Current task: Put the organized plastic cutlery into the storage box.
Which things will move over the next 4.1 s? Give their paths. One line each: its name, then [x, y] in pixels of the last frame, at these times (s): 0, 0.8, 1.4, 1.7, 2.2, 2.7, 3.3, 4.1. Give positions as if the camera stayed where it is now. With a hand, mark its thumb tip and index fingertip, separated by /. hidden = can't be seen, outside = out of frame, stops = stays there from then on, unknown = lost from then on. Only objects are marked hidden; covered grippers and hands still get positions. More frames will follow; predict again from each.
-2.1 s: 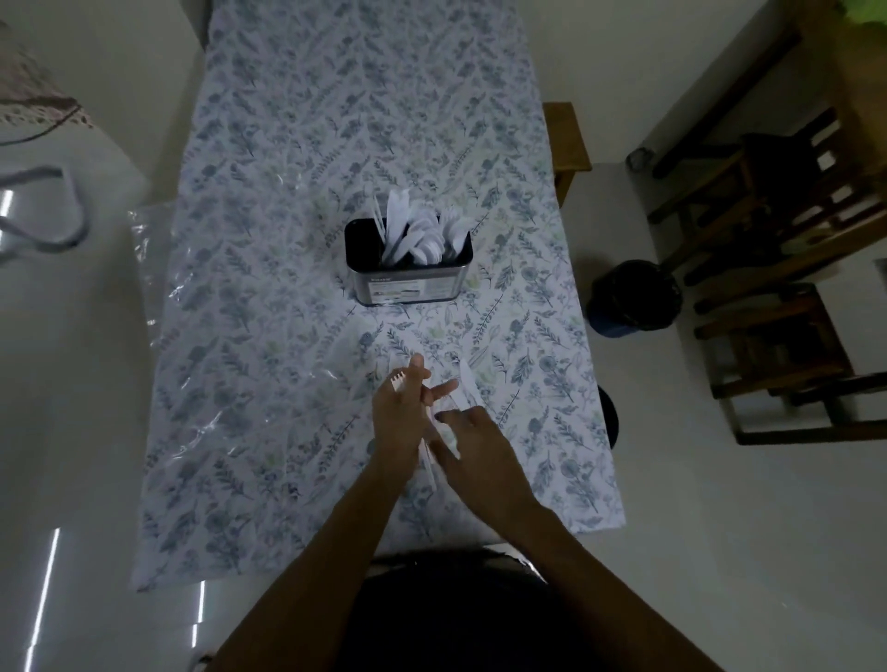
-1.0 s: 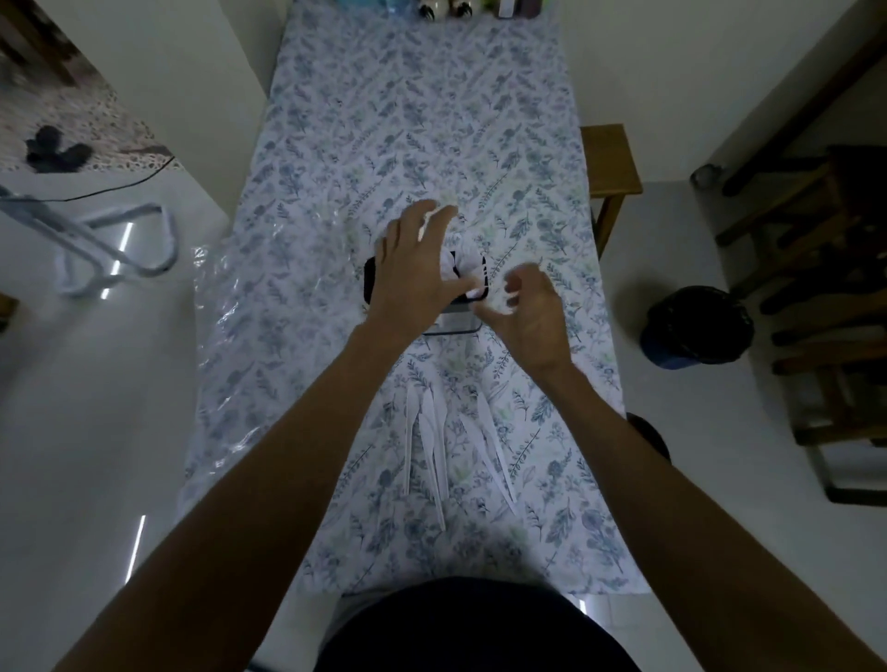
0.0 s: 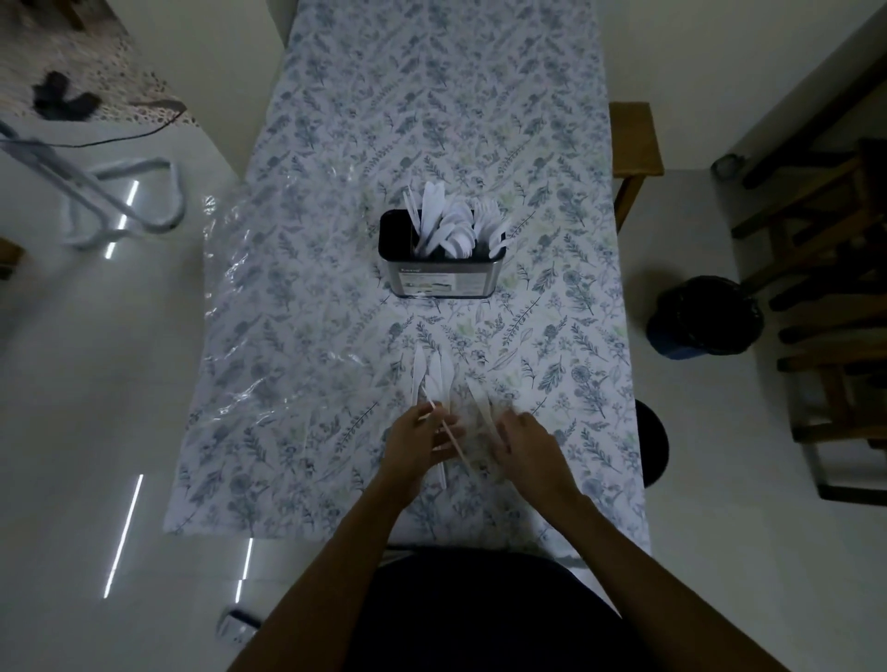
bunch of white plastic knives: [449, 434] [420, 447] [401, 450] [407, 451] [417, 447] [413, 453] [418, 451] [421, 448]
white plastic knife: [489, 420] [430, 452] hidden hidden hidden hidden hidden hidden
white plastic knife: hidden hidden [430, 392] [446, 396] [442, 441] hidden hidden hidden
white plastic knife: hidden hidden hidden hidden [446, 397] [446, 397] [453, 415] [446, 448]
left hand: [439, 410]/[447, 410] [432, 412]/[424, 384] [399, 417]/[392, 390] [403, 414]/[395, 388] [413, 410]/[406, 382] [409, 414]/[400, 388] [410, 415]/[404, 388] [416, 410]/[411, 384]
right hand: [491, 438]/[503, 427] [447, 460]/[441, 435] [440, 424]/[450, 433] [459, 429]/[463, 430] [448, 453]/[443, 435] [446, 432]/[462, 435] [460, 425]/[454, 407] [446, 442]/[431, 424]

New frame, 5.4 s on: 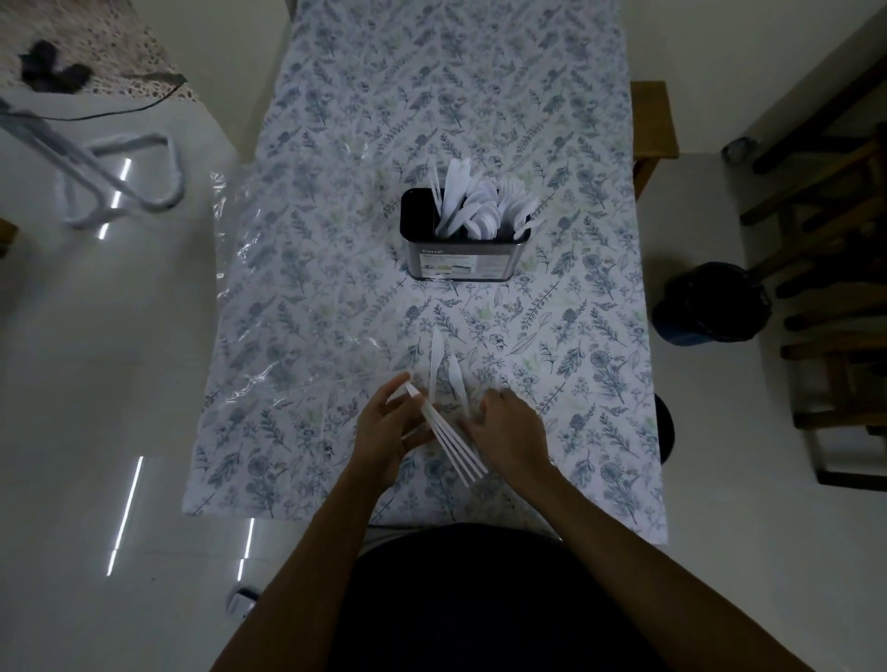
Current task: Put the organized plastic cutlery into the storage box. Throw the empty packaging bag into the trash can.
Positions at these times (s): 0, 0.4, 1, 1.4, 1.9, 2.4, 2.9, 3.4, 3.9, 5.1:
bunch of white plastic knives: [448, 434] [454, 433] [459, 432] [432, 439] [419, 435] [457, 426] [469, 413] [454, 181] [448, 165] [416, 175]
white plastic knife: [462, 394] [465, 401] [466, 422] hidden hidden hidden hidden hidden hidden hidden
white plastic knife: [435, 363] [435, 363] [435, 363] [435, 363] [435, 391] [467, 421] hidden hidden hidden hidden
left hand: [419, 400]/[412, 378] [427, 395]/[422, 376] [435, 399]/[425, 380] [404, 400]/[397, 382] [388, 393]/[381, 376] [433, 380]/[436, 368] [452, 369]/[444, 340] [465, 145]/[467, 94] [450, 129]/[451, 90] [238, 275]/[218, 279]
right hand: [460, 415]/[485, 409] [483, 415]/[485, 412] [470, 424]/[463, 406] [439, 419]/[435, 417] [442, 408]/[449, 406] [465, 418]/[462, 408] [478, 410]/[476, 403] [454, 205]/[460, 211] [451, 177]/[466, 189] [353, 276]/[390, 248]

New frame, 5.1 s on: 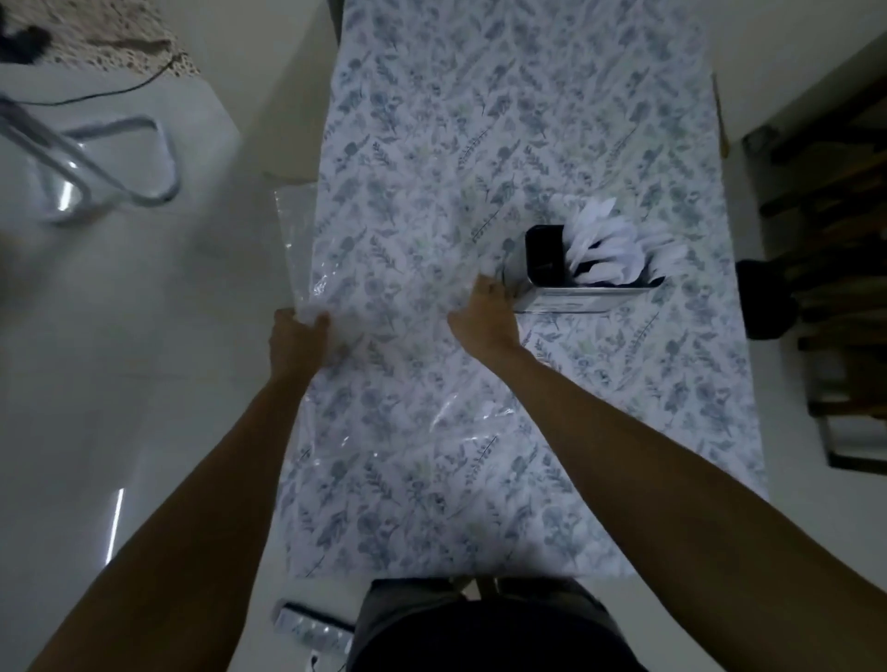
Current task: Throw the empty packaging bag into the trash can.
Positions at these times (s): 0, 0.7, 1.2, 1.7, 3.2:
clear plastic packaging bag: [399, 321] [367, 336] [438, 317] [657, 376] [789, 454]
left hand: [324, 316]/[296, 317] [254, 302]/[215, 264] [292, 254]/[280, 223] [518, 283]/[490, 219] [765, 442]/[738, 385]
right hand: [452, 314]/[485, 280] [479, 313]/[494, 265] [604, 302]/[624, 299] [768, 362]/[747, 342] [817, 460]/[827, 444]

